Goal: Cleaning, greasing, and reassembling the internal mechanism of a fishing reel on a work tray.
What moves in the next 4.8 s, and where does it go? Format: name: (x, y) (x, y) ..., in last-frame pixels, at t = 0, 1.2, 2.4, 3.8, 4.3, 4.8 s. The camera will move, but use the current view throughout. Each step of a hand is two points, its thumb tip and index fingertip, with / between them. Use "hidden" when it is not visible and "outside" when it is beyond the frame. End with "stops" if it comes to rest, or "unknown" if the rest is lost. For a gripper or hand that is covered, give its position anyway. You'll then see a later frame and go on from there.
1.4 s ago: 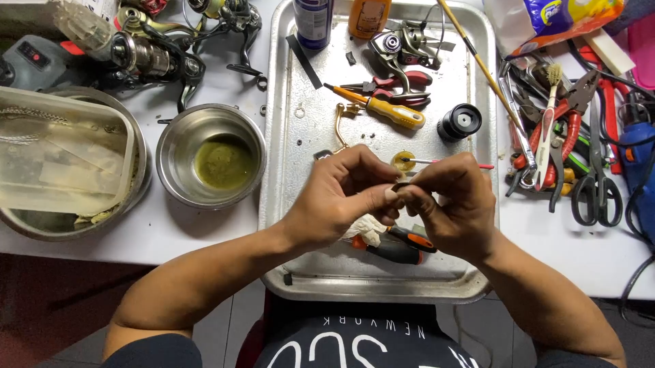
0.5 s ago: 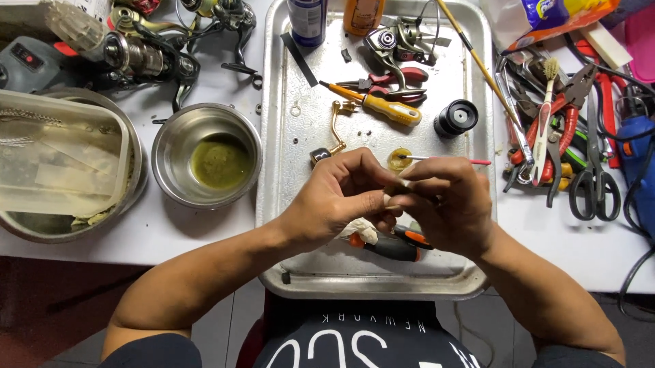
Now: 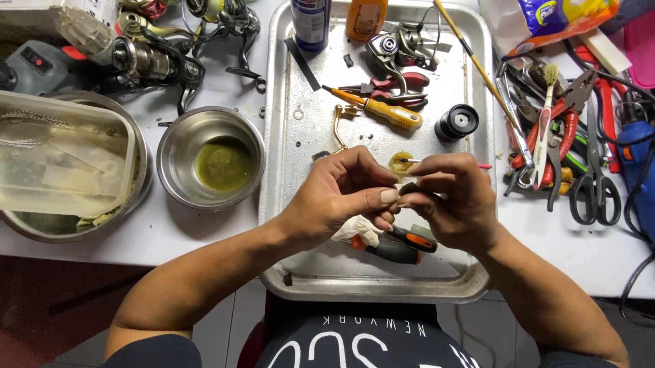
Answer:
yellow sandpaper strip: (406, 184) (399, 171) (398, 173) (395, 179) (402, 174) (397, 172)
left hand: (394, 197)/(395, 180) (385, 183)/(385, 156) (388, 187)/(396, 196) (391, 194)/(397, 202) (380, 182)/(387, 192) (382, 184)/(392, 191)
right hand: (402, 193)/(415, 164) (411, 170)/(407, 169) (402, 179)/(410, 191) (401, 177)/(402, 183) (407, 175)/(403, 181) (401, 176)/(406, 183)

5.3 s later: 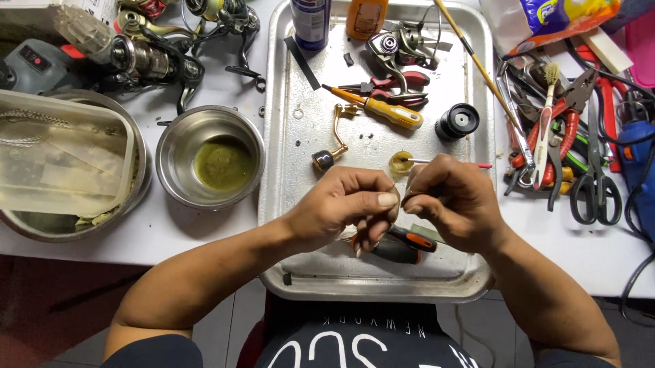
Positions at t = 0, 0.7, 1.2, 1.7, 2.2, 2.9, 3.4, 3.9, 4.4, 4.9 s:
yellow sandpaper strip: (405, 198) (419, 191) (404, 172) (392, 190) (401, 202) (390, 206) (394, 202) (427, 168) (394, 185) (406, 182)
small wire retaining clip: (398, 198) (400, 193) hidden hidden hidden hidden hidden (399, 187) (395, 186) (392, 186)
left hand: (393, 197)/(398, 212) (394, 191)/(397, 207) (391, 189)/(390, 183) (389, 203)/(395, 197) (389, 211)/(398, 205) (391, 217)/(399, 211) (390, 210)/(396, 206) (385, 190)/(389, 184) (388, 191)/(391, 186) (382, 185)/(386, 179)
right hand: (404, 200)/(406, 196) (411, 191)/(410, 189) (420, 171)/(412, 176) (397, 191)/(404, 197) (406, 205)/(417, 212) (397, 206)/(412, 213) (402, 205)/(415, 213) (435, 171)/(436, 181) (398, 189)/(403, 198) (408, 182)/(413, 193)

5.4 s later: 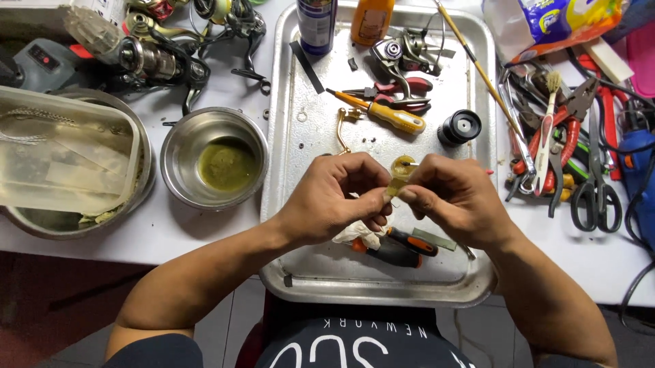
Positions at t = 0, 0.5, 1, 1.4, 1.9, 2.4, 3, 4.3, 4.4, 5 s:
yellow sandpaper strip: (396, 186) (393, 207) (394, 214) (392, 211) (402, 193) (396, 195) (392, 202) (410, 192) (431, 165) (403, 173)
small wire retaining clip: hidden hidden hidden hidden hidden hidden hidden (401, 211) (398, 191) (399, 195)
left hand: (391, 197)/(395, 191) (394, 210)/(400, 204) (395, 218)/(401, 213) (392, 216)/(400, 213) (389, 199)/(394, 194) (389, 200)/(395, 195) (393, 213)/(396, 207) (395, 213)/(399, 209) (387, 195)/(393, 190) (392, 196)/(393, 189)
right hand: (399, 189)/(407, 202) (398, 207)/(412, 218) (402, 215)/(418, 220) (399, 211)/(418, 217) (403, 198)/(413, 207) (399, 194)/(406, 207) (395, 200)/(410, 213) (413, 194)/(427, 206) (440, 171)/(443, 191) (408, 187)/(409, 193)

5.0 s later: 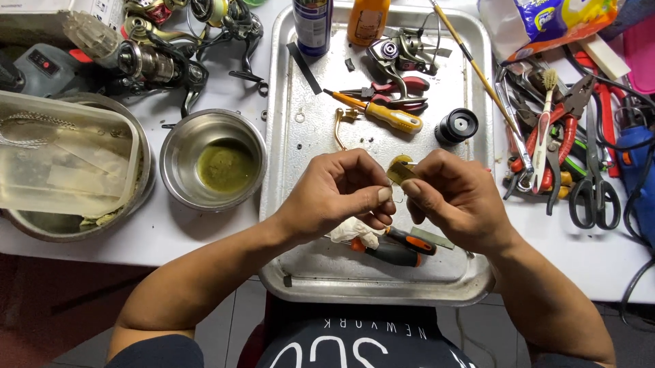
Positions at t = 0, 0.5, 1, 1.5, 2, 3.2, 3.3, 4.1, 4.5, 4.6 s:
yellow sandpaper strip: (399, 174) (391, 183) (406, 211) stops
crumpled white tissue: (355, 231) (355, 231) (355, 231) (365, 203) (375, 161) (397, 166) (391, 166) (367, 173) (331, 222) (329, 223)
small wire retaining clip: (396, 195) (381, 175) (365, 153) (363, 151) hidden hidden hidden (334, 123) hidden hidden
left hand: (389, 196)/(390, 189) (388, 196)/(394, 189) (356, 154)/(360, 148) (353, 151)/(357, 144) (371, 171)/(375, 165) (385, 177)/(380, 163) (386, 180)/(376, 168) (325, 127)/(327, 128) (301, 117)/(307, 119) (309, 122)/(314, 122)
right hand: (405, 187)/(406, 193) (398, 191)/(408, 202) (394, 214)/(404, 193) (386, 197)/(381, 193) (379, 178)/(375, 149) (403, 156)/(393, 154) (399, 159)/(391, 159) (391, 199)/(393, 201) (358, 237)/(364, 236) (353, 239)/(363, 239)

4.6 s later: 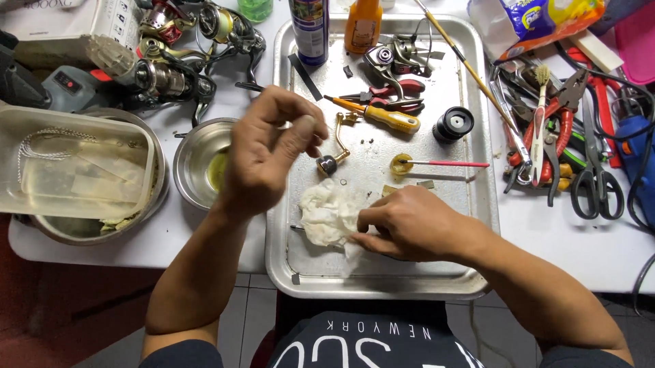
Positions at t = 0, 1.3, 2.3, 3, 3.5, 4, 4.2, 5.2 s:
crumpled white tissue: (332, 215) (336, 233) stops
black reel spool: (452, 124) (454, 124) (445, 126) (375, 180) (369, 171) stops
left hand: (308, 120)/(313, 120) (357, 146)/(355, 124) (384, 176)/(382, 146) (380, 194)/(393, 156) (377, 185)/(387, 150) (378, 181)/(387, 149) (378, 183)/(387, 153) (376, 187)/(385, 148)
right hand: (357, 234)/(366, 233) (467, 115)/(468, 113) (436, 145)/(444, 101) (369, 206)/(384, 163) (374, 195)/(380, 165) (372, 193)/(382, 168) (385, 187)/(378, 174) (374, 180)/(376, 169)

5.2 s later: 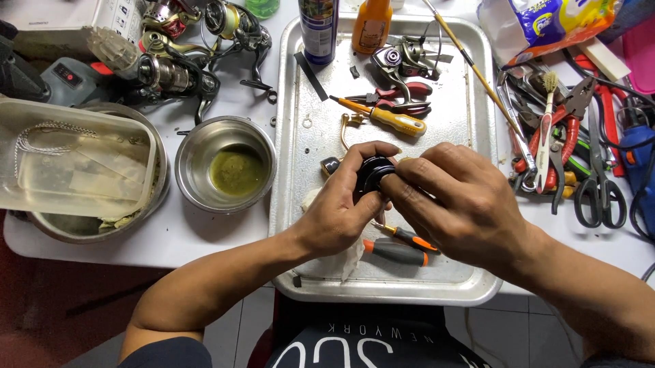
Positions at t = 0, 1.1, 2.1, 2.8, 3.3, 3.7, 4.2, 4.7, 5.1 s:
black reel spool: (376, 177) (384, 166) (381, 175) (381, 179) (370, 174) (369, 171) (368, 177) (363, 183) (365, 183)
left hand: (385, 193)/(394, 153) (394, 194)/(391, 144) (402, 202)/(384, 151) (390, 187)/(394, 150) (369, 170)/(377, 157) (369, 164)/(374, 152) (376, 171)/(378, 159) (368, 182)/(371, 172) (371, 185)/(378, 174)
right hand: (385, 187)/(387, 176) (412, 179)/(420, 152) (407, 175)/(399, 167) (398, 176)/(395, 176) (392, 179)/(380, 174) (405, 168)/(409, 146) (392, 178)/(393, 166) (385, 185)/(386, 174) (385, 188)/(386, 173)

